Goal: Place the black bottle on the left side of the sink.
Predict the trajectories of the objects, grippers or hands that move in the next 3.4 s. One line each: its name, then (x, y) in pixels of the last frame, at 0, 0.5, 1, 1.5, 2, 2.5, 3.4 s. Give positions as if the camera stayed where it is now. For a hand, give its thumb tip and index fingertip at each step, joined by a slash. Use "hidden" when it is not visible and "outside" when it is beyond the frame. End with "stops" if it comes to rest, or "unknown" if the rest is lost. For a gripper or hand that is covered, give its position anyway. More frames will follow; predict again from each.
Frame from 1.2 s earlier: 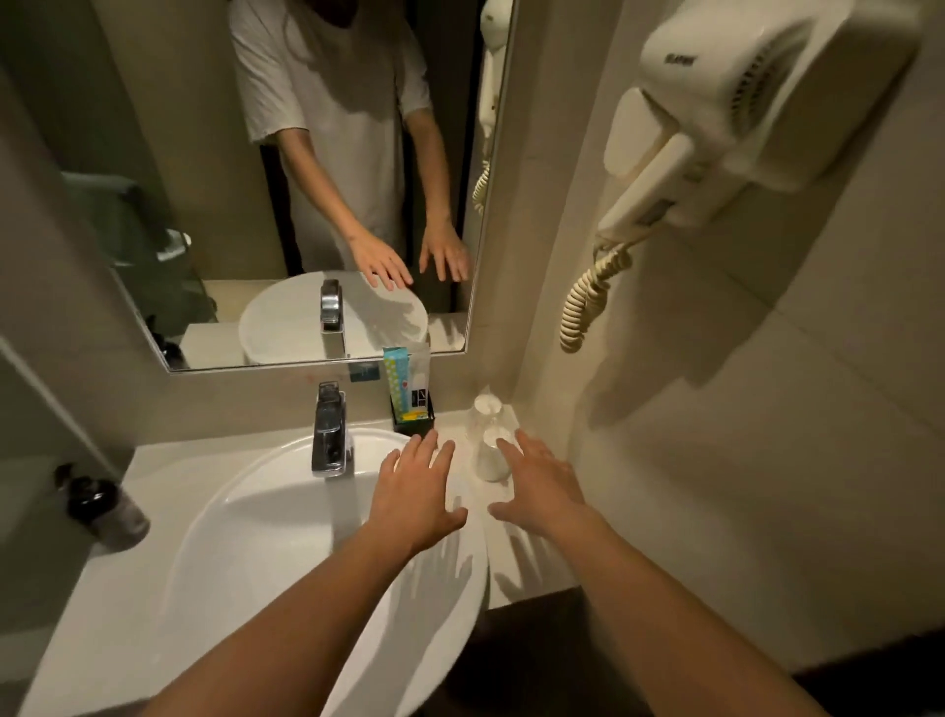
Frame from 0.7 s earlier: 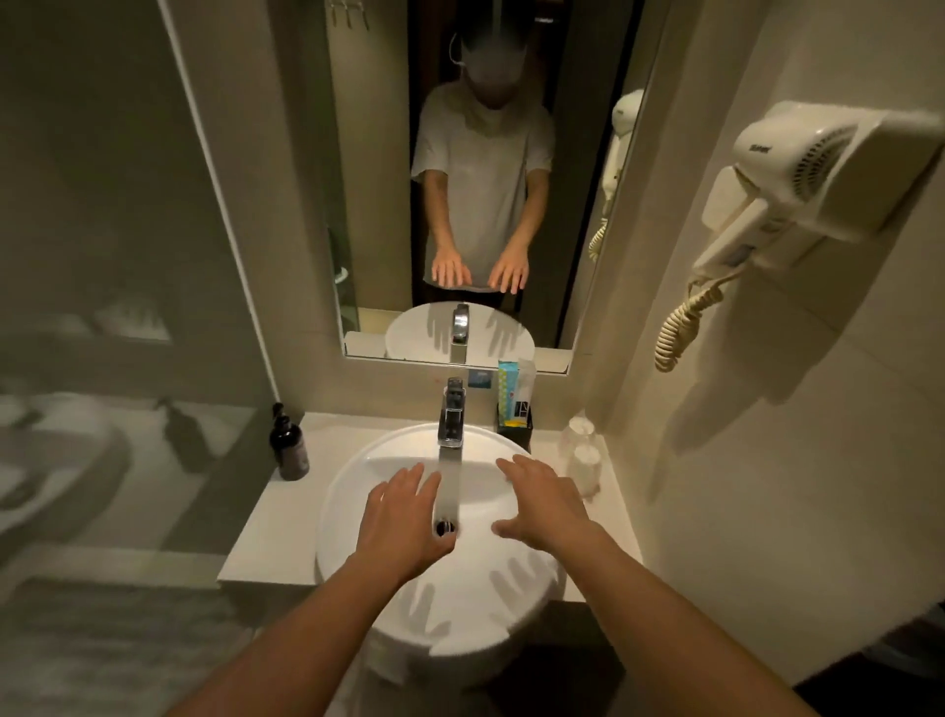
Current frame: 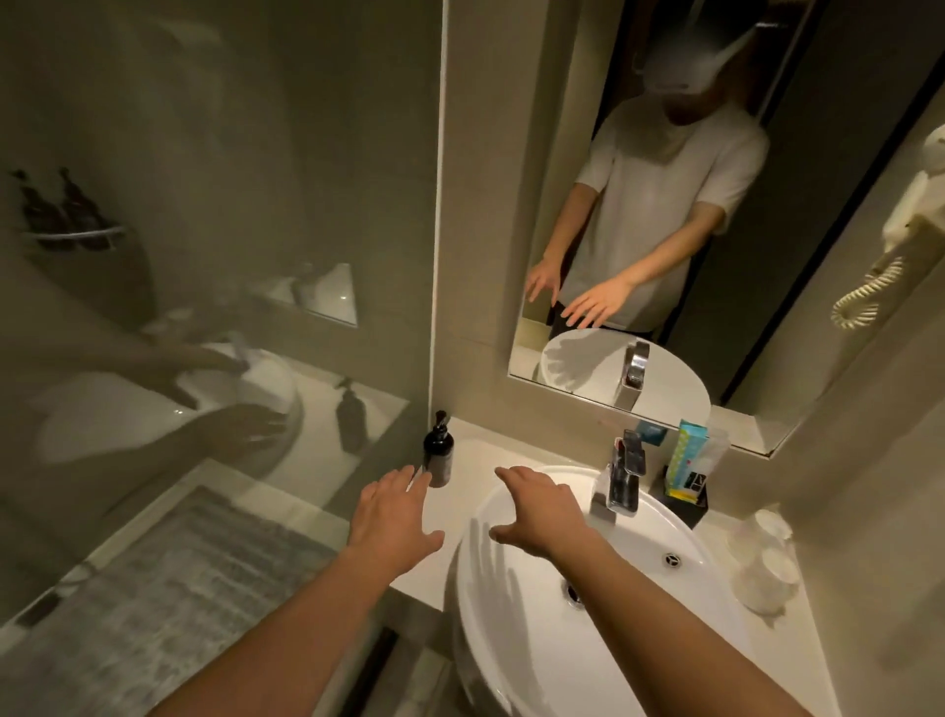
black pump bottle: (439, 454) (439, 454) (439, 449) (445, 447) (508, 428) (543, 434) (544, 440)
left hand: (446, 527)/(424, 465) (427, 471)/(417, 435) (433, 458)/(432, 437) (438, 454)/(441, 436) (500, 436)/(505, 419) (534, 441)/(540, 425) (534, 443)/(537, 429)
right hand: (488, 530)/(497, 466) (453, 468)/(466, 431) (443, 461)/(454, 436) (449, 456)/(454, 436) (510, 438)/(516, 417) (544, 444)/(550, 425) (543, 447)/(549, 433)

